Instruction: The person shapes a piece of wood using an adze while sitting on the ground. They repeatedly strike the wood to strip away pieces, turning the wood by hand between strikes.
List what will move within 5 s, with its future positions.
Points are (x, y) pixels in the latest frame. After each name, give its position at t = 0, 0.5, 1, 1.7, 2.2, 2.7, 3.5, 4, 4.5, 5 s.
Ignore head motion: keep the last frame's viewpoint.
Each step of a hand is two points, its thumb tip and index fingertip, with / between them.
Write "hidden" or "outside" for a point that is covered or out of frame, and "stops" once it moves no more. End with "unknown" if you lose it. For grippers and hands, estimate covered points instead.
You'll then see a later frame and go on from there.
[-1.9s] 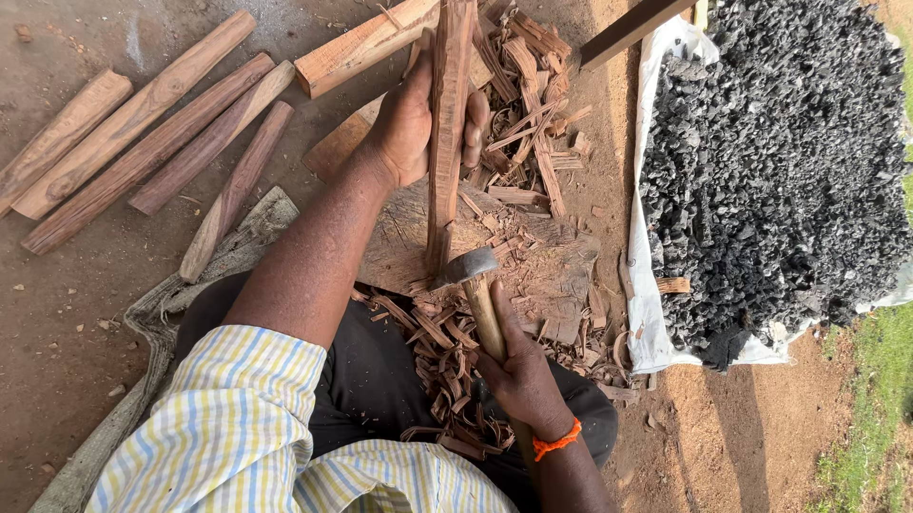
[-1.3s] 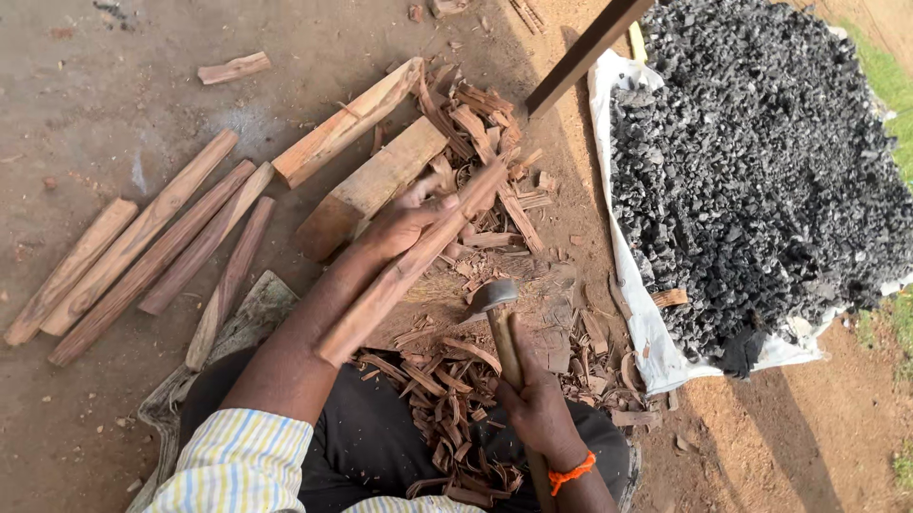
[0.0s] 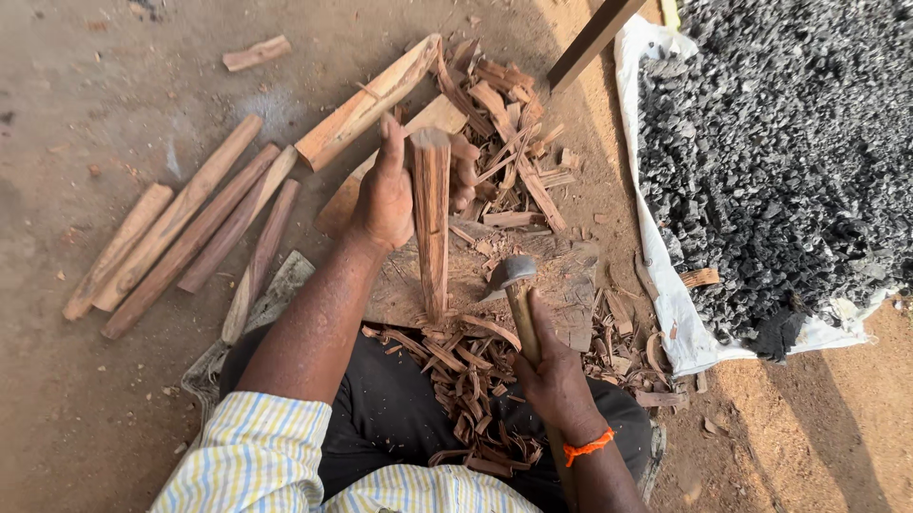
reddish-brown wooden stick: (432, 225) (458, 254) (455, 255) (445, 241) (443, 243) (438, 234) (431, 236) (427, 240) (420, 246) (425, 220)
adze with wooden handle: (526, 328) (670, 348) (702, 351) (672, 357) (818, 394) (830, 404) (521, 324) (485, 334) (499, 336) (544, 319)
left hand: (380, 125)/(464, 157) (467, 169)/(486, 200) (471, 177)/(481, 200) (455, 155)/(473, 179) (461, 152)/(475, 180) (451, 145)/(470, 173) (437, 137)/(457, 165) (427, 140)/(447, 169) (418, 142)/(444, 178) (385, 160)/(437, 150)
right hand: (514, 359)/(540, 291) (615, 386)/(717, 296) (641, 378)/(776, 292) (609, 379)/(721, 293) (637, 392)/(791, 308) (656, 407)/(842, 343) (502, 351)/(521, 272) (480, 361)/(483, 290) (487, 366)/(501, 297) (526, 343)/(554, 279)

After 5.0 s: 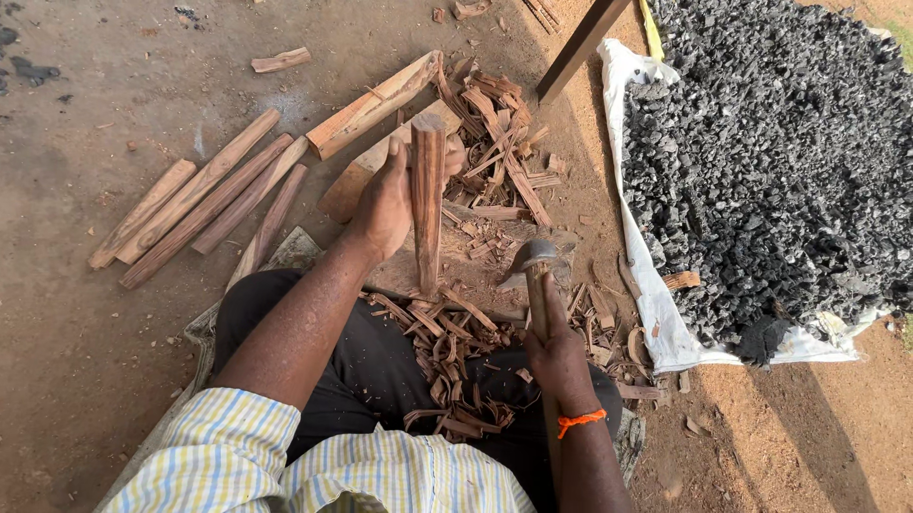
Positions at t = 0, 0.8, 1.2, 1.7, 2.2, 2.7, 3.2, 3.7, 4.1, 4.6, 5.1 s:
reddish-brown wooden stick: (428, 204) (450, 241) (455, 238) (453, 230) (450, 221) (447, 224) (441, 218) (437, 212) (433, 207) stops
adze with wooden handle: (542, 311) (661, 349) (592, 303) (544, 296) (569, 278) (540, 281) (583, 287) (660, 290) (720, 284) (574, 297) (519, 298)
left hand: (392, 143)/(443, 141) (464, 179)/(482, 205) (468, 178)/(484, 198) (470, 157)/(485, 182) (469, 139)/(484, 172) (468, 141)/(478, 175) (456, 133)/(474, 166) (448, 124)/(471, 152) (439, 114)/(467, 137) (440, 112)/(464, 147) (434, 105)/(461, 142)
right hand: (524, 334)/(553, 272) (626, 381)/(726, 282) (554, 342)/(630, 247) (524, 337)/(569, 250) (533, 307)/(600, 222) (520, 319)/(551, 229) (546, 321)/(613, 235) (593, 325)/(724, 257) (623, 327)/(783, 237) (549, 337)/(593, 249) (506, 338)/(529, 252)

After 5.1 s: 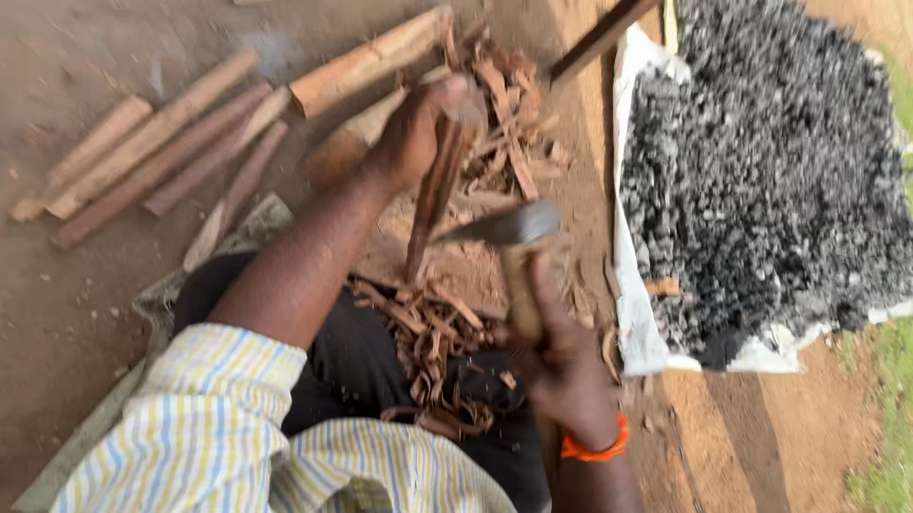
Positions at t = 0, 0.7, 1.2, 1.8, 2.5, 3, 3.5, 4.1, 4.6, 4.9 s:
reddish-brown wooden stick: (437, 188) (436, 190) (438, 183) (435, 196) hidden hidden hidden (448, 194) (451, 206) (449, 215)
adze with wooden handle: (525, 299) (715, 287) (786, 316) (519, 308) (474, 256) (425, 254) (508, 333) (558, 351) (688, 334) (504, 332)
right hand: (507, 339)/(541, 254) (644, 340)/(814, 274) (633, 342)/(798, 256) (507, 328)/(535, 266) (454, 295)/(482, 245) (410, 299)/(434, 243) (493, 369)/(512, 311) (537, 378)/(579, 321) (584, 375)/(677, 268) (502, 367)/(516, 277)

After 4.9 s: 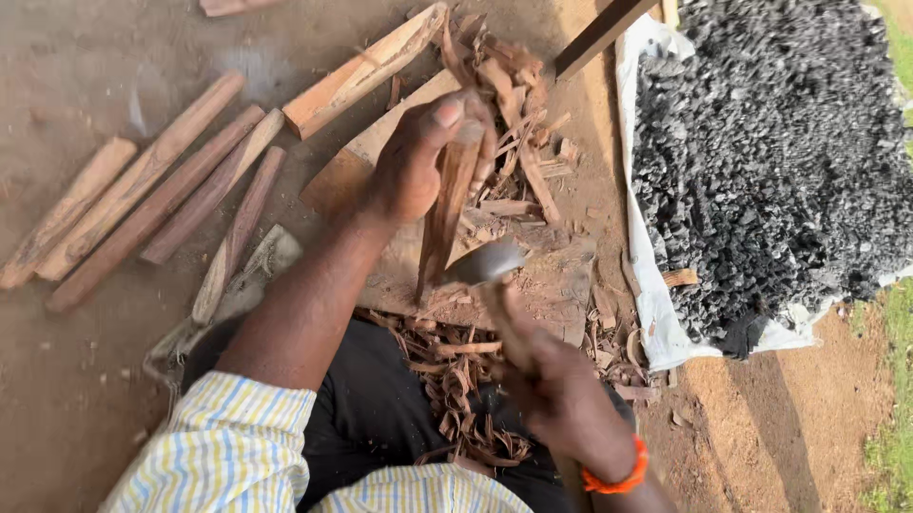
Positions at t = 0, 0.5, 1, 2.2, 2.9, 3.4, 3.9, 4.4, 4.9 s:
reddish-brown wooden stick: (448, 209) (453, 205) (449, 211) hidden (432, 146) (441, 157) (452, 159) (441, 236) (387, 230)
adze with wooden handle: (514, 331) (576, 294) (531, 308) (505, 321) (506, 321) (498, 317) (501, 312) (479, 308) (475, 309)
right hand: (511, 363)/(525, 275) (551, 340)/(614, 238) (515, 341)/(539, 252) (498, 350)/(509, 281) (495, 351)/(504, 285) (487, 349)/(498, 281) (493, 342)/(505, 275) (474, 339)/(485, 269) (471, 337)/(484, 272)

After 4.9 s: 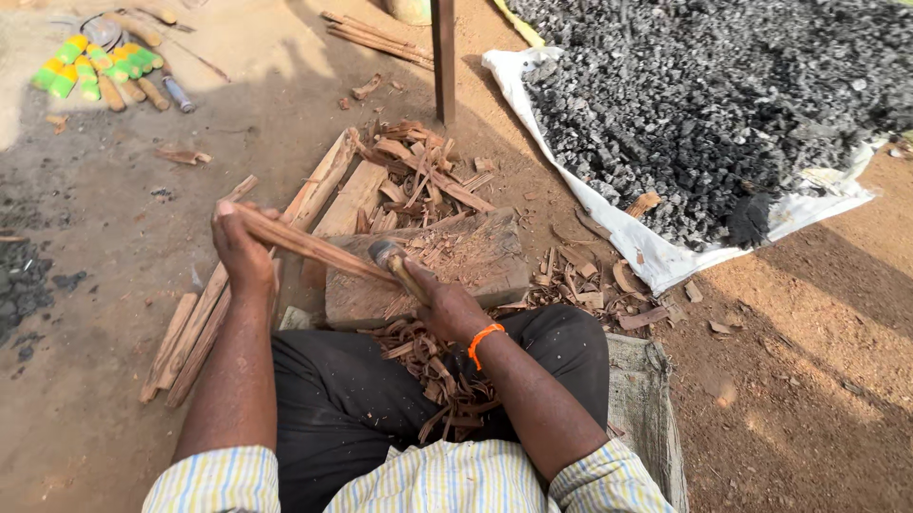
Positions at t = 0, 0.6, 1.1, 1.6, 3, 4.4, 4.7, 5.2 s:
reddish-brown wooden stick: (311, 248) (351, 217) (321, 186) (320, 185) (323, 192) (330, 175) stops
adze with wooden handle: (414, 286) (427, 289) (420, 286) (392, 259) (390, 259) (433, 221) (400, 209) (391, 213)
left hand: (222, 202)/(249, 206) (322, 179)/(349, 179) (307, 170)/(340, 174) (305, 167)/(336, 170) (315, 176)/(337, 183) (295, 159)/(349, 164) (300, 166)/(352, 172) (301, 166)/(351, 174)
right hand: (422, 310)/(406, 256) (432, 316)/(422, 261) (420, 313)/(417, 257) (396, 284)/(385, 226) (424, 265)/(443, 211) (442, 273)/(425, 212) (414, 253)/(404, 181) (408, 255)/(394, 187)

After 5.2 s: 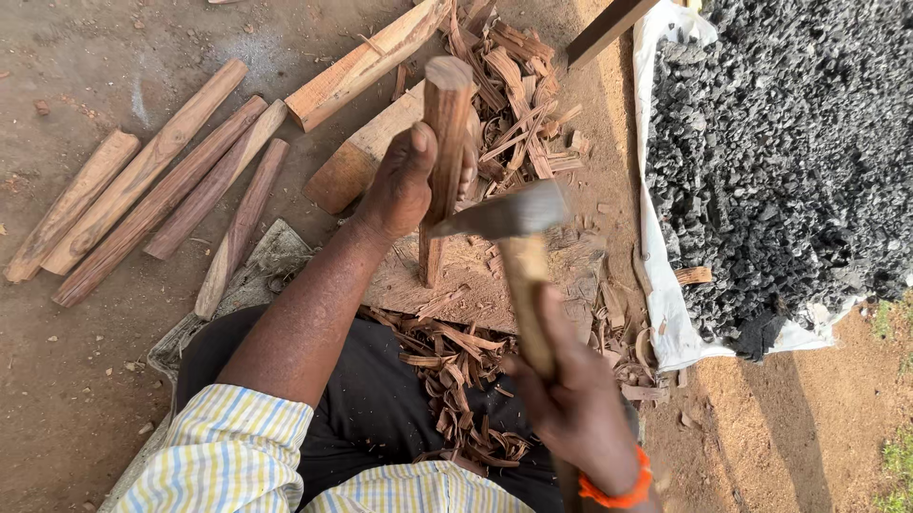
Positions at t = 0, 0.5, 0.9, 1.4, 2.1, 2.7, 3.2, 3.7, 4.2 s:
reddish-brown wooden stick: (441, 171) (431, 162) (429, 156) (426, 155) (429, 151) (432, 152) (425, 158) (419, 158) (414, 160)
adze with wooden handle: (534, 302) (510, 303) (565, 296) (544, 298) (534, 290) (563, 292) (573, 292) (548, 307) (528, 307)
left hand: (413, 137)/(462, 164) (405, 125)/(452, 155) (404, 121)/(453, 152) (398, 118)/(448, 152) (398, 117)/(448, 152) (408, 118)/(456, 146) (397, 113)/(448, 145) (388, 106)/(440, 137) (378, 105)/(436, 134)
right hand: (524, 367)/(579, 291) (505, 357)/(548, 282) (533, 359)/(588, 286) (522, 356)/(563, 284) (510, 357)/(542, 271) (528, 355)/(567, 277) (540, 358)/(576, 283) (526, 365)/(550, 295) (515, 368)/(534, 297)

